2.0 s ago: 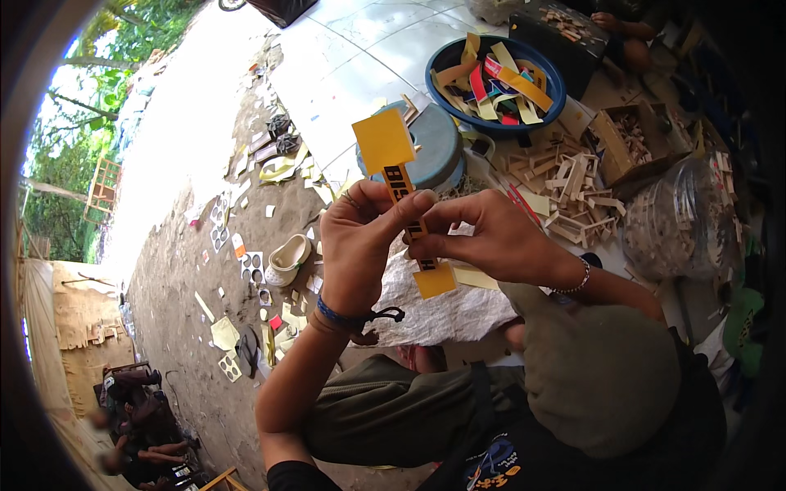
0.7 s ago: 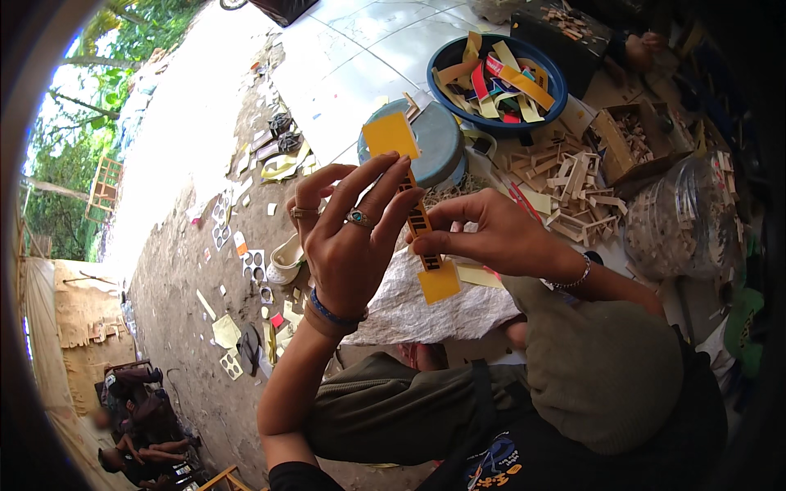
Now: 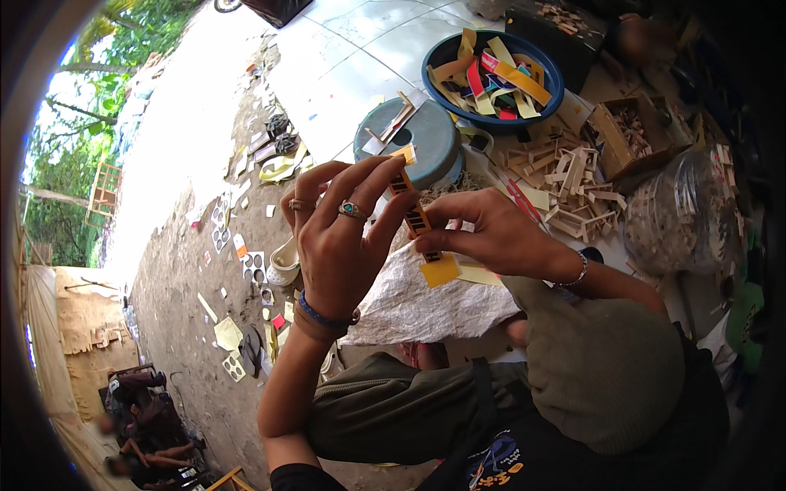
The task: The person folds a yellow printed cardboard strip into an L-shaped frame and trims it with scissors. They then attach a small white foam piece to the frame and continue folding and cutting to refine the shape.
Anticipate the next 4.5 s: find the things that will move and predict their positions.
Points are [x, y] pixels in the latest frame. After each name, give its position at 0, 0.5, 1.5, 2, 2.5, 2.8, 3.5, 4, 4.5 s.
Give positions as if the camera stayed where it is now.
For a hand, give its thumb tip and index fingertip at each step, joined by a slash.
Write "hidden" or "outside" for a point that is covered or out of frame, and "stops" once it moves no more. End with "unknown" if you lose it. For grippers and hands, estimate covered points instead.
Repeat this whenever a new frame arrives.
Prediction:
wooden frame with yellow BISMILLAH strip: [415, 216] [416, 219] [411, 226] [406, 209] [415, 170] [406, 167] [408, 147] [408, 146] [425, 148]
left hand: [406, 200]/[401, 162] [414, 213]/[408, 163] [401, 238]/[383, 168] [378, 213]/[375, 182] [389, 215]/[376, 191] [402, 226]/[383, 204] [429, 263]/[408, 250] [427, 265]/[423, 258] [411, 251]/[382, 237]
right hand: [420, 245]/[421, 240] [423, 250]/[427, 240] [433, 254]/[424, 236] [432, 247]/[418, 192] [442, 223]/[448, 192] [447, 226]/[441, 202] [455, 246]/[448, 227] [452, 244]/[443, 221] [470, 225]/[454, 153]

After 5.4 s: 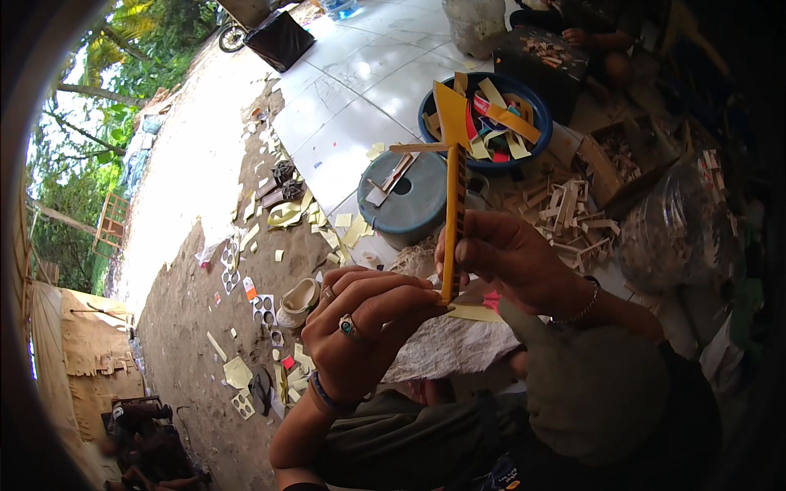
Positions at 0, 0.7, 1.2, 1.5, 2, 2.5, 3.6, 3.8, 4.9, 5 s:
wooden frame with yellow BISMILLAH strip: [452, 223] [456, 224] [452, 222] [458, 226] [448, 233] [466, 247] [449, 253] [436, 235] [437, 272] [438, 273]
left hand: [437, 310]/[426, 293] [437, 307]/[435, 293] [435, 310]/[443, 299] [443, 315]/[426, 296] [426, 316]/[416, 292] [431, 343]/[399, 279] [386, 292]/[391, 271] [365, 282]/[369, 262] [423, 287]/[391, 256] [432, 299]/[394, 255]
right hand: [461, 250]/[437, 251] [463, 251]/[434, 246] [468, 244]/[437, 241] [466, 251]/[438, 250] [465, 294]/[455, 285] [466, 321]/[450, 324] [464, 289]/[461, 232] [475, 231]/[473, 203] [439, 272]/[433, 259] [439, 271]/[439, 257]

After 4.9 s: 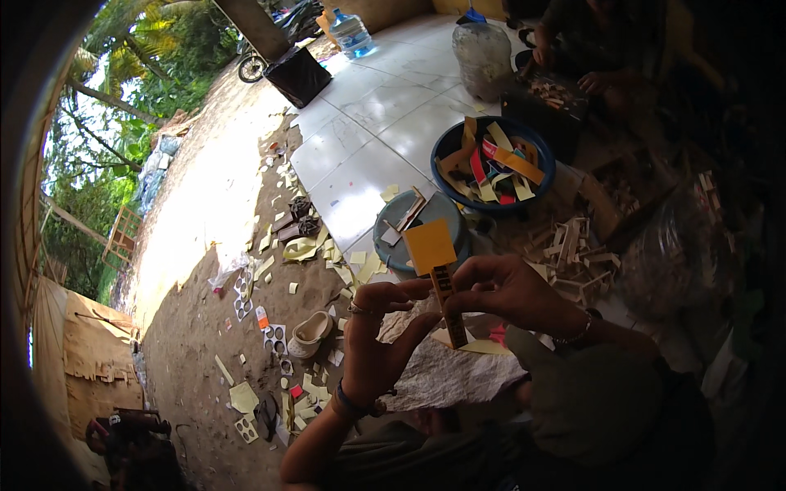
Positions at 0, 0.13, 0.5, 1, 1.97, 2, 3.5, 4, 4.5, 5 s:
wooden frame with yellow BISMILLAH strip: [447, 304] [448, 306] [459, 302] [407, 280] [383, 308] [382, 308] [397, 321] [402, 318] [390, 330] [376, 353]
left hand: [435, 318]/[408, 290] [442, 329]/[410, 289] [451, 331]/[441, 294] [416, 299]/[410, 279] [423, 336]/[386, 294] [423, 337]/[387, 295] [429, 347]/[400, 315] [431, 349]/[406, 310] [416, 359]/[404, 326] [397, 367]/[404, 363]
right hand: [449, 304]/[444, 293] [449, 304]/[449, 291] [447, 282]/[456, 274] [476, 270]/[484, 243] [462, 332]/[458, 312] [462, 333]/[458, 313] [470, 359]/[467, 335] [465, 360]/[464, 334] [469, 366]/[461, 336] [468, 378]/[457, 359]

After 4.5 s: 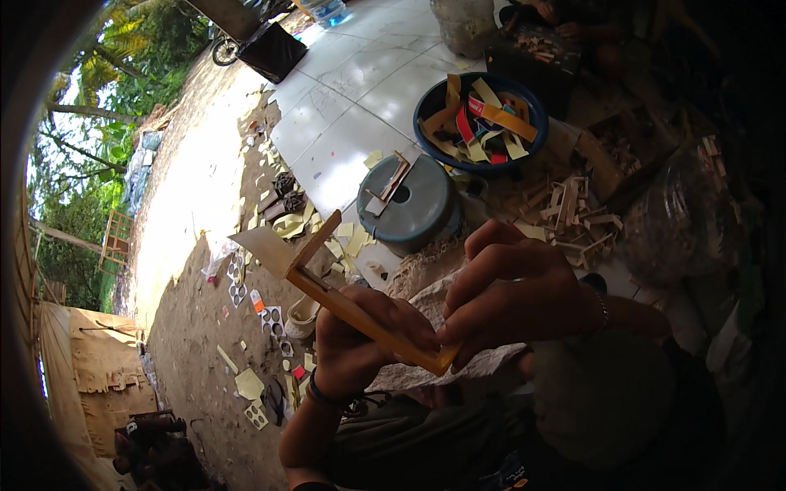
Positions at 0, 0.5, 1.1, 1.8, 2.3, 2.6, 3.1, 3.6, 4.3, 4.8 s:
wooden frame with yellow BISMILLAH strip: [366, 325] [352, 353] [352, 370] [368, 292] [386, 264] [383, 263] [379, 259] [361, 272] [393, 320] [363, 346]
left hand: [398, 356]/[383, 318] [376, 369]/[386, 360] [395, 382]/[384, 371] [405, 333]/[390, 294] [412, 300]/[412, 253] [389, 290]/[399, 249] [398, 283]/[410, 248] [407, 275]/[414, 236] [400, 288]/[396, 268] [397, 298]/[393, 282]
right hand: [459, 361]/[448, 330] [460, 373]/[445, 356] [460, 377]/[441, 366] [447, 343]/[436, 309] [455, 315]/[440, 296] [451, 322]/[440, 260] [451, 265]/[434, 275] [439, 264]/[412, 291] [431, 272]/[418, 278] [437, 279]/[414, 285]

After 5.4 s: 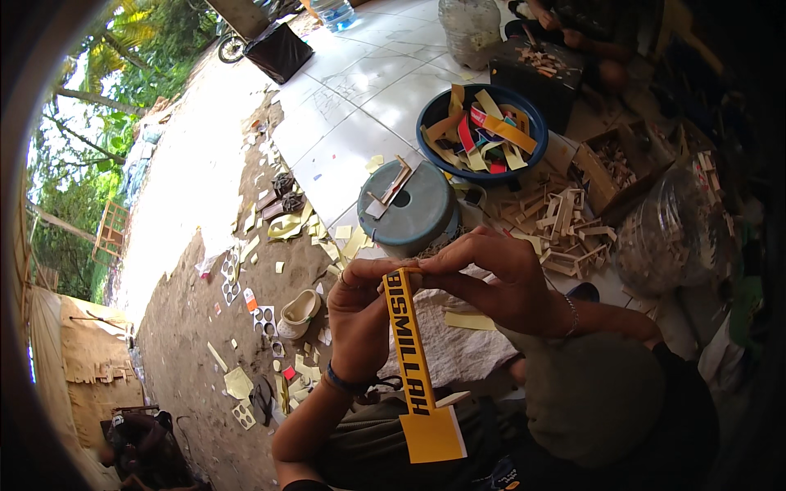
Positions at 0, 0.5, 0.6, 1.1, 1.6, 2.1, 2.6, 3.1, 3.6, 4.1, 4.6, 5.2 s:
wooden frame with yellow BISMILLAH strip: [408, 341] [451, 256] [443, 265] [418, 277] [432, 273] [418, 267] [408, 294] [426, 319] [422, 312] [427, 314] [431, 320] [434, 330]
left hand: [402, 291]/[394, 272] [413, 287]/[381, 246] [417, 297]/[402, 259] [417, 294]/[418, 259] [417, 293]/[425, 258] [406, 287]/[403, 253] [392, 283]/[391, 265] [415, 314]/[417, 292] [408, 306]/[411, 285] [409, 318]/[415, 293] [412, 325]/[421, 297] [415, 327]/[428, 302]
right hand: [433, 287]/[426, 265] [448, 252]/[436, 238] [445, 260]/[433, 250] [494, 221]/[458, 204] [461, 290]/[448, 278] [454, 309]/[433, 274] [470, 290]/[463, 254] [452, 329]/[445, 310] [456, 343]/[454, 303] [457, 337]/[445, 298] [454, 334]/[447, 302] [454, 339]/[452, 314]

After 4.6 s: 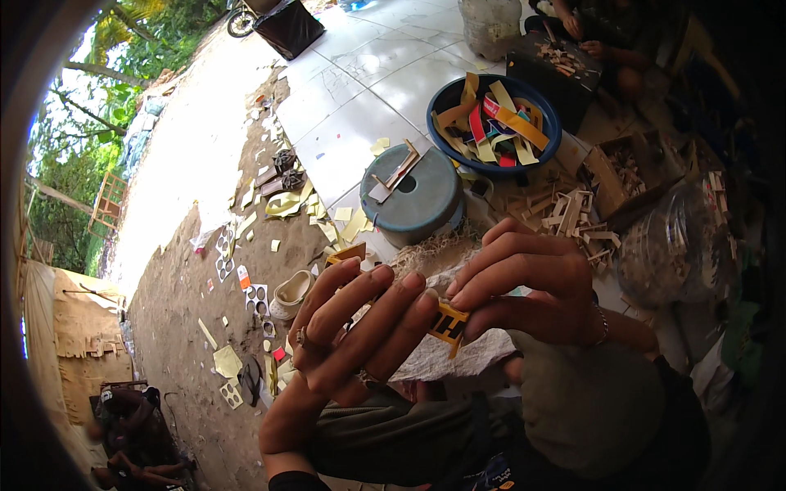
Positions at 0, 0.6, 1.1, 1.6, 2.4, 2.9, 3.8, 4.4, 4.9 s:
wooden frame with yellow BISMILLAH strip: [440, 319] [441, 329] [381, 312] [373, 323] [359, 317] [394, 309] [431, 314] [419, 332] [422, 329]
left hand: [417, 322]/[431, 294] [420, 323]/[438, 300] [402, 327]/[424, 329] [389, 329]/[407, 353] [382, 320]/[392, 342] [408, 332]/[411, 289] [437, 324]/[439, 293] [426, 308]/[435, 290] [421, 304]/[430, 286]
right hand: [463, 335]/[460, 302] [462, 340]/[462, 314] [463, 366]/[456, 323] [461, 380]/[457, 365] [447, 366]/[441, 336] [454, 305]/[435, 290] [471, 308]/[456, 293] [468, 296]/[457, 285] [455, 293]/[457, 277]

